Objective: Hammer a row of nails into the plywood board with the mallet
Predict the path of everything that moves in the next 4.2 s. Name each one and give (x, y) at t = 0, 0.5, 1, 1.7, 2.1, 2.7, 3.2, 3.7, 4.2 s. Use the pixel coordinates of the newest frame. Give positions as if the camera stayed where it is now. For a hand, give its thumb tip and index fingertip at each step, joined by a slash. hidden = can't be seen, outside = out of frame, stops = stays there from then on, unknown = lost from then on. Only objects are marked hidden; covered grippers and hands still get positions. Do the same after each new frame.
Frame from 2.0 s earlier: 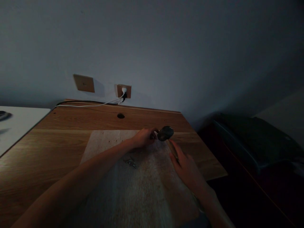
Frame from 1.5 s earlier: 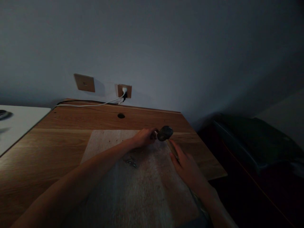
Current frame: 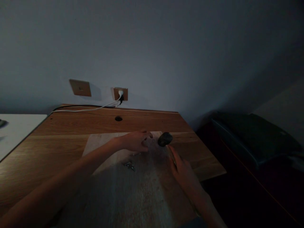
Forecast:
black-headed mallet with pale handle: (172, 158) (172, 158) (172, 157) (173, 158) (173, 154) (164, 155) (162, 156) (162, 156) (164, 168)
left hand: (146, 149)/(152, 139) (143, 144)/(149, 144) (145, 140)/(149, 139) (143, 142)/(149, 140) (143, 142)/(149, 136) (143, 142)/(150, 134) (143, 142)/(149, 134) (142, 142)/(149, 135) (133, 153)/(137, 148)
right hand: (171, 158)/(167, 145) (171, 158)/(168, 145) (171, 159)/(168, 145) (171, 159)/(168, 145) (170, 155)/(166, 141) (160, 154)/(156, 141) (159, 156)/(155, 142) (158, 156)/(155, 141) (162, 169)/(158, 154)

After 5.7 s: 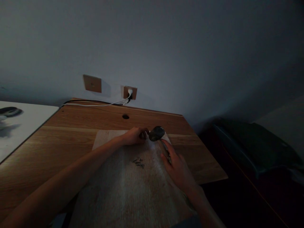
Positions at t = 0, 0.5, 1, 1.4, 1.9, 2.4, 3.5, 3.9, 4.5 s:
black-headed mallet with pale handle: (166, 153) (163, 154) (163, 153) (162, 154) (163, 155) (165, 165) (166, 165) (165, 165) (159, 153)
left hand: (143, 141)/(149, 136) (143, 142)/(150, 133) (142, 141)/(149, 134) (143, 141)/(149, 134) (142, 142)/(150, 134) (136, 156)/(140, 154) (136, 139)/(140, 137) (136, 140)/(139, 139) (135, 141)/(142, 135)
right hand: (162, 154)/(160, 140) (159, 153)/(156, 140) (159, 154)/(155, 140) (159, 155)/(155, 141) (160, 156)/(156, 143) (163, 167)/(158, 152) (163, 166)/(158, 152) (162, 166)/(158, 152) (155, 154)/(152, 141)

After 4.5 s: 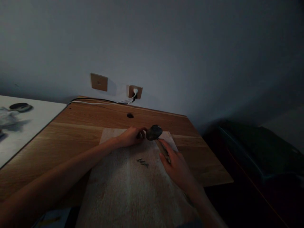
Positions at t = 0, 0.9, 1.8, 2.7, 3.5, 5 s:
black-headed mallet with pale handle: (164, 153) (161, 156) (166, 166) (166, 165) (161, 154) (165, 166)
small metal nail: hidden hidden (131, 141) (135, 134) (138, 136) hidden
left hand: (140, 140)/(147, 135) (140, 140)/(148, 133) (129, 147)/(131, 146) (132, 138)/(135, 138) (135, 140)/(140, 134) (132, 153)/(135, 151)
right hand: (160, 153)/(157, 140) (158, 156)/(154, 143) (164, 166)/(158, 153) (164, 166)/(158, 152) (157, 154)/(153, 141) (161, 167)/(157, 153)

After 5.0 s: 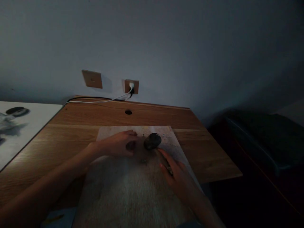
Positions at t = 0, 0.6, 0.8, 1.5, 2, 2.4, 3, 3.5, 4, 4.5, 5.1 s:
black-headed mallet with pale handle: (165, 163) (165, 163) (165, 163) (165, 163) (152, 148) (149, 149) (149, 150) (159, 156) (165, 165) stops
left hand: (130, 151)/(133, 149) (128, 136)/(130, 135) (128, 136)/(129, 135) (128, 137)/(130, 136) (127, 137)/(132, 131) (127, 138)/(133, 128) (127, 138)/(133, 129) (129, 138)/(131, 132) (141, 161)/(143, 160) (123, 137)/(125, 137) (122, 137)/(125, 136)
right hand: (161, 164)/(156, 150) (161, 164)/(156, 150) (161, 164)/(156, 150) (161, 164)/(156, 150) (149, 149)/(143, 135) (145, 151)/(140, 136) (146, 151)/(140, 137) (155, 158)/(149, 144) (162, 167)/(155, 152) stops

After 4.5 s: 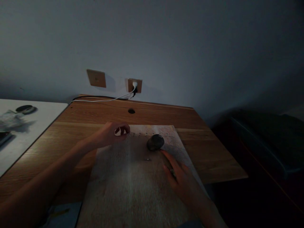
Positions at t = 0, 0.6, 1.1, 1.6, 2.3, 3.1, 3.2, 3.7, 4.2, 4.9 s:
black-headed mallet with pale handle: (168, 164) (168, 164) (151, 148) (146, 147) (147, 148) (166, 160) (166, 160) (166, 160) (162, 160) (139, 144)
small metal nail: (147, 160) (147, 160) (147, 160) (147, 160) (147, 160) (144, 152) (133, 141) (120, 133) stops
left hand: (126, 136)/(128, 135) (126, 135)/(128, 134) (125, 135)/(130, 129) (124, 137)/(131, 126) (124, 137)/(130, 127) (140, 155)/(142, 156) (131, 143)/(134, 144) (118, 134)/(120, 133) (119, 136)/(120, 135) (119, 136)/(122, 128)
right hand: (165, 166)/(158, 151) (164, 166)/(159, 152) (148, 150)/(141, 135) (143, 149)/(136, 136) (144, 150)/(138, 137) (163, 161)/(157, 148) (162, 161)/(157, 148) (162, 161)/(157, 148) (158, 161)/(152, 148) (136, 147)/(129, 133)

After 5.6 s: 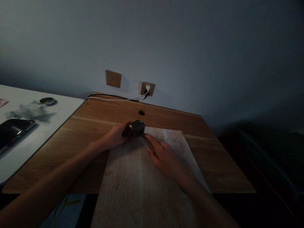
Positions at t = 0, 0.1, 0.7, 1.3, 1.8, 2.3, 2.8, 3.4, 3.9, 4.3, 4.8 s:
black-headed mallet with pale handle: (152, 148) (152, 147) (161, 155) (187, 178) (176, 171) stops
left hand: (131, 136)/(136, 126) (131, 136)/(136, 126) (131, 136)/(135, 128) (128, 132)/(131, 133) (128, 134)/(132, 134) (133, 134)/(132, 132) (133, 134)/(132, 134) (133, 133)/(132, 134) (134, 134)/(132, 134) (134, 134)/(131, 135) (133, 134)/(130, 135)
right hand: (148, 149)/(142, 135) (148, 148)/(142, 135) (158, 156)/(158, 141) (182, 176)/(177, 170) (173, 172)/(170, 168) stops

